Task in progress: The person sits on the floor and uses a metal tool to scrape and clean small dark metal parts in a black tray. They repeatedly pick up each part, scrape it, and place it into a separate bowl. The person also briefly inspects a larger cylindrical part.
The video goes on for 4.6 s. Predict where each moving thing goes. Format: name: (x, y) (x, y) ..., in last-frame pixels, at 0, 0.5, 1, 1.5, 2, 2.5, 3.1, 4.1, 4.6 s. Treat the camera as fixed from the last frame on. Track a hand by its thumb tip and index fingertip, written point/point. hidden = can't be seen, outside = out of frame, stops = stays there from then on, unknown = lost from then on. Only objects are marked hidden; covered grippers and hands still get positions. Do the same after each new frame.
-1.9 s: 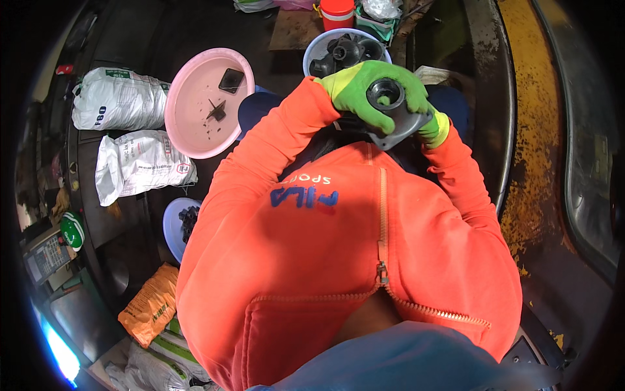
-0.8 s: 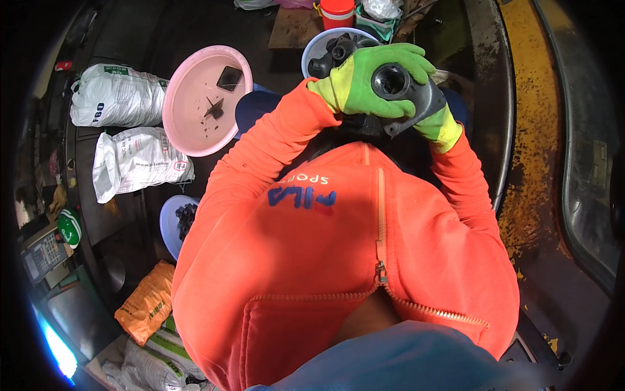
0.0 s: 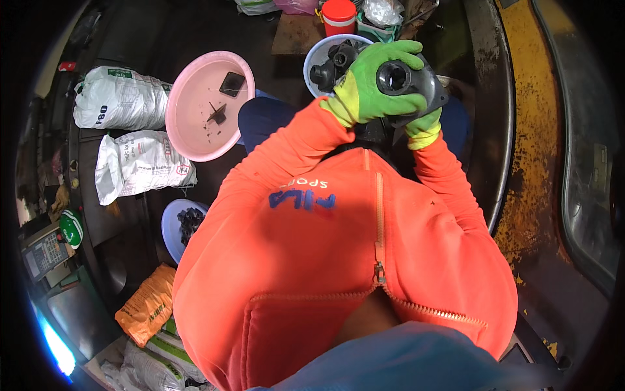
black square-flanged cylindrical part: (404, 88) (396, 100) (390, 117) (400, 89) (394, 110) (388, 136) (362, 57) (339, 94) (338, 86)
metal scraping tool: hidden hidden hidden hidden hidden hidden (395, 110) (373, 85) (369, 87)
left hand: (409, 102)/(418, 65) (407, 116)/(419, 86) (394, 137)/(414, 117) (406, 106)/(417, 70) (398, 130)/(419, 102) (383, 156)/(414, 139) (355, 49)/(364, 36) (332, 67)/(363, 49) (319, 62)/(357, 36)
right hand: (386, 90)/(396, 61) (378, 117)/(377, 81) (395, 118)/(376, 95) (393, 90)/(393, 62) (370, 137)/(369, 94) (377, 143)/(364, 118) (415, 70)/(397, 66) (383, 93)/(374, 79) (375, 95)/(369, 84)

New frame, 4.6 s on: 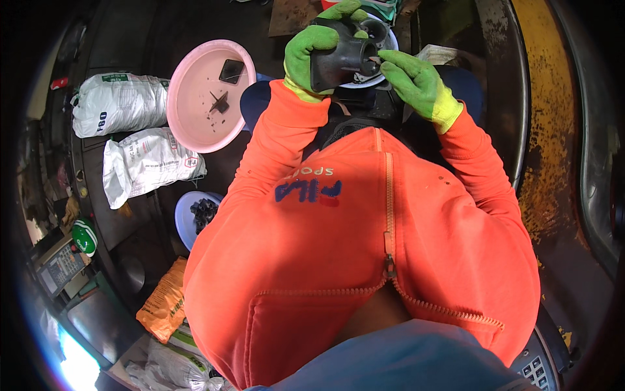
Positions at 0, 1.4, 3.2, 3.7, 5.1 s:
black square-flanged cylindrical part: (342, 62) (358, 60) (286, 36) (225, 199) hidden
black square-flanged cylindrical part: (365, 65) (365, 65) (365, 65) (365, 65) (393, 53)
metal scraping tool: (376, 61) (388, 58) (397, 107) (424, 102) hidden
left hand: (319, 38)/(358, 8) (309, 26)/(370, 22) (294, 47)/(271, 1) (213, 215)/(210, 205) (401, 60)/(381, 29)
right hand: (383, 69)/(375, 57) (391, 56)/(375, 37) (404, 30)/(382, 31) (418, 54)/(406, 56) (385, 63)/(388, 41)

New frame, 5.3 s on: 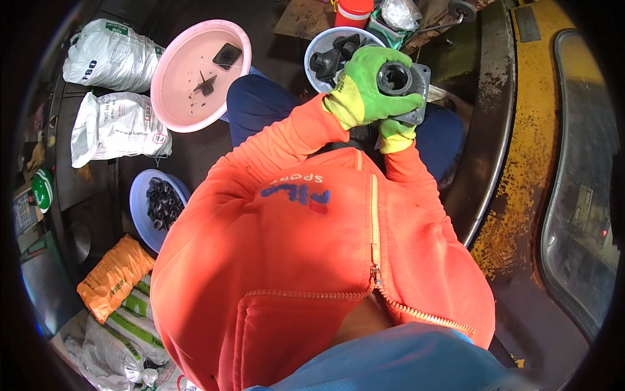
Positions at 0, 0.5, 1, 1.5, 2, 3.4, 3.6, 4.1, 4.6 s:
black square-flanged cylindrical part: (402, 87) (400, 102) (380, 125) (406, 95) (396, 108) (393, 105) (392, 104) (401, 101) (387, 116)
left hand: (413, 104)/(407, 67) (406, 117)/(414, 87) (372, 145)/(402, 130) (414, 111)/(418, 74) (398, 127)/(416, 99) (394, 129)/(415, 95) (387, 132)/(413, 101) (408, 123)/(422, 89) (385, 143)/(411, 114)
right hand: (383, 88)/(391, 68) (378, 111)/(382, 76) (356, 144)/(358, 106) (382, 93)/(385, 75) (368, 133)/(372, 94) (362, 124)/(371, 82) (362, 125)/(367, 85) (383, 101)/(395, 72) (359, 143)/(363, 96)

